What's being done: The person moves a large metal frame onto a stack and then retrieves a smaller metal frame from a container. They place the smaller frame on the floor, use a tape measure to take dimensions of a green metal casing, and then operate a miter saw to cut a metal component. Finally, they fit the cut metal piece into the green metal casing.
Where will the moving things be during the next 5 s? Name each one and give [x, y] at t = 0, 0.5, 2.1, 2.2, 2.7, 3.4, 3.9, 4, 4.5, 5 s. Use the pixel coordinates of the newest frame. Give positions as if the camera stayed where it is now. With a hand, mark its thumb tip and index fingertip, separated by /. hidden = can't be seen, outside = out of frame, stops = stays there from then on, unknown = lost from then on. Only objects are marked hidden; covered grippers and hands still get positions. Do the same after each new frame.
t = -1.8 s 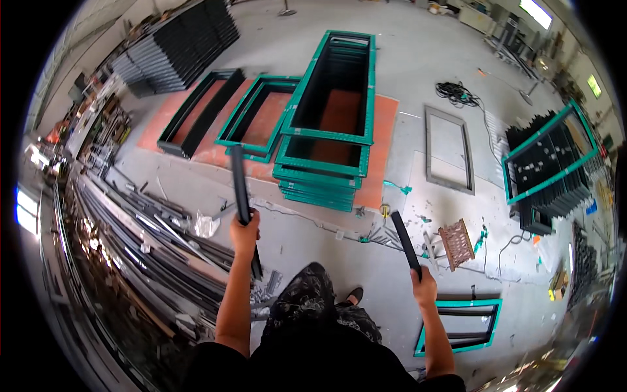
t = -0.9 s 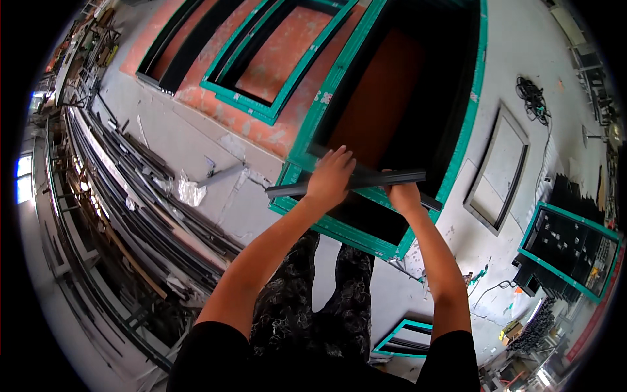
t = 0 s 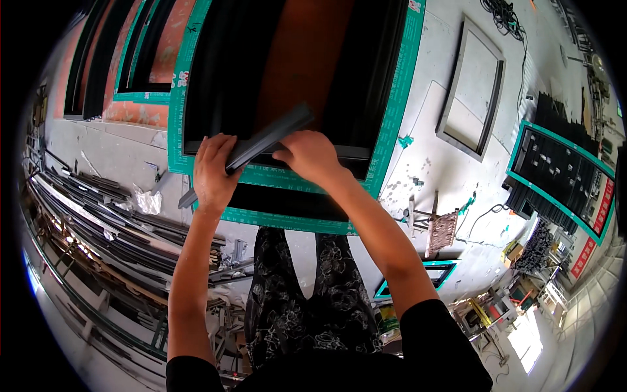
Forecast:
black metal strip: [243, 155] [245, 152] [239, 162] [239, 166] [238, 182] [230, 180] [229, 177] [233, 175] [247, 230] [270, 233]
black metal strip: [277, 150] [275, 156] [266, 161] [271, 162] [266, 157] [255, 158] [253, 158] [257, 155] [281, 154] [281, 154]
left hand: [241, 161]/[235, 138] [236, 162]/[234, 133] [238, 170]/[232, 142] [237, 174]/[231, 144] [237, 185]/[241, 148] [226, 182]/[225, 146] [230, 182]/[229, 151] [233, 178]/[234, 147] [257, 242]/[245, 221] [274, 243]/[276, 223]
right hand: [278, 155]/[287, 147] [274, 153]/[282, 147] [320, 172]/[318, 158] [322, 169]/[323, 165] [325, 169]/[331, 167] [316, 178]/[323, 168] [325, 188]/[329, 165] [329, 188]/[335, 164] [281, 274]/[277, 267] [291, 243]/[288, 224]

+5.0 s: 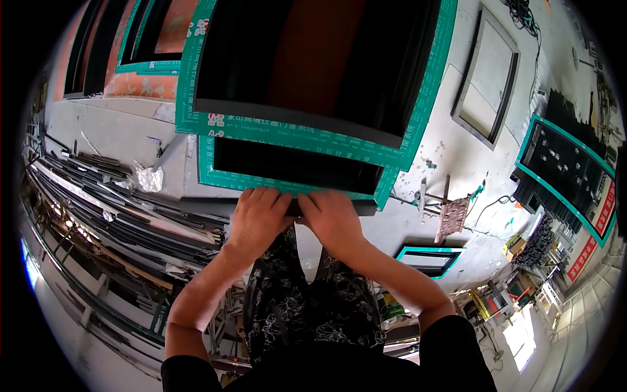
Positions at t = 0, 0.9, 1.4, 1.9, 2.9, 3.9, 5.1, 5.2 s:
black metal strip: [282, 207] [298, 203] [287, 186] [282, 230] [295, 175] [296, 177] [291, 178] [289, 178]
left hand: [286, 219]/[290, 195] [287, 215]/[287, 194] [276, 217]/[263, 191] [292, 240]/[288, 224] [290, 183]/[280, 166] [287, 166]/[276, 154] [280, 165]/[274, 171] [277, 166]/[271, 172]
right hand: [306, 218]/[303, 196] [325, 220]/[327, 199] [333, 212]/[334, 191] [314, 260]/[310, 244] [316, 186]/[322, 171] [311, 176]/[317, 160] [335, 189]/[335, 186] [333, 189]/[334, 186]

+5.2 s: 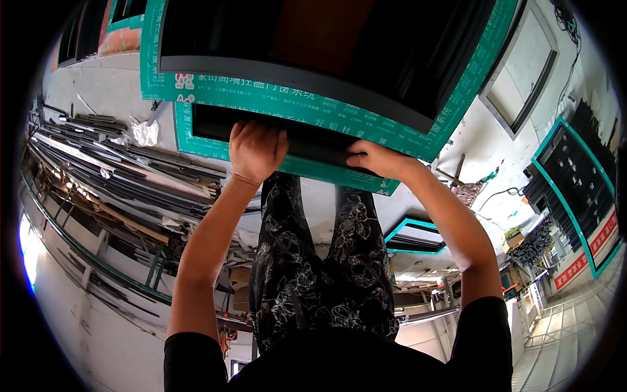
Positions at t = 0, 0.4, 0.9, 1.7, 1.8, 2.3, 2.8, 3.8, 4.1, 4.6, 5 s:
black metal strip: [296, 145] [289, 148] [279, 142] [292, 136] [293, 136] [302, 139] [307, 140] [310, 124] [310, 133] [313, 142] [317, 141]
left hand: [281, 131]/[274, 137] [274, 133]/[267, 143] [256, 121]/[250, 130] [272, 118]/[263, 128] [274, 120]/[265, 127] [208, 125]/[202, 120] [214, 117]/[199, 121] [227, 121]/[210, 119] [217, 125]/[212, 121] [211, 122]/[210, 119] [272, 159]/[277, 120]
right hand: [347, 162]/[348, 157] [346, 165]/[349, 161] [351, 162]/[350, 159] [301, 146]/[306, 129] [302, 145]/[308, 130] [249, 140]/[264, 125] [236, 137]/[261, 129] [245, 100]/[260, 94] [244, 114]/[266, 112] [243, 124]/[269, 131] [279, 131]/[294, 129]

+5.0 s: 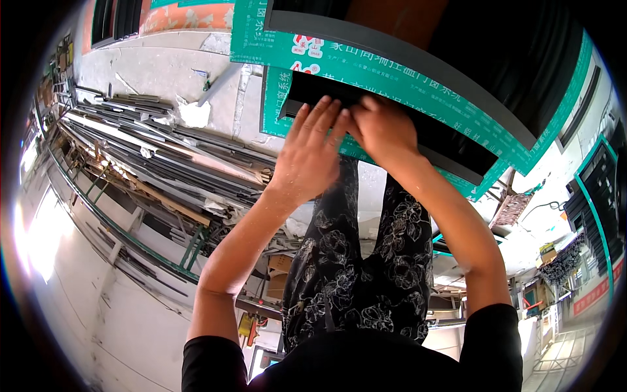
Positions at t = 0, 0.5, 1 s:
left hand: [334, 152]/[344, 109] [343, 135]/[350, 110] [331, 139]/[339, 110]
right hand: [343, 122]/[358, 120] [405, 145]/[412, 135] [401, 147]/[405, 134]

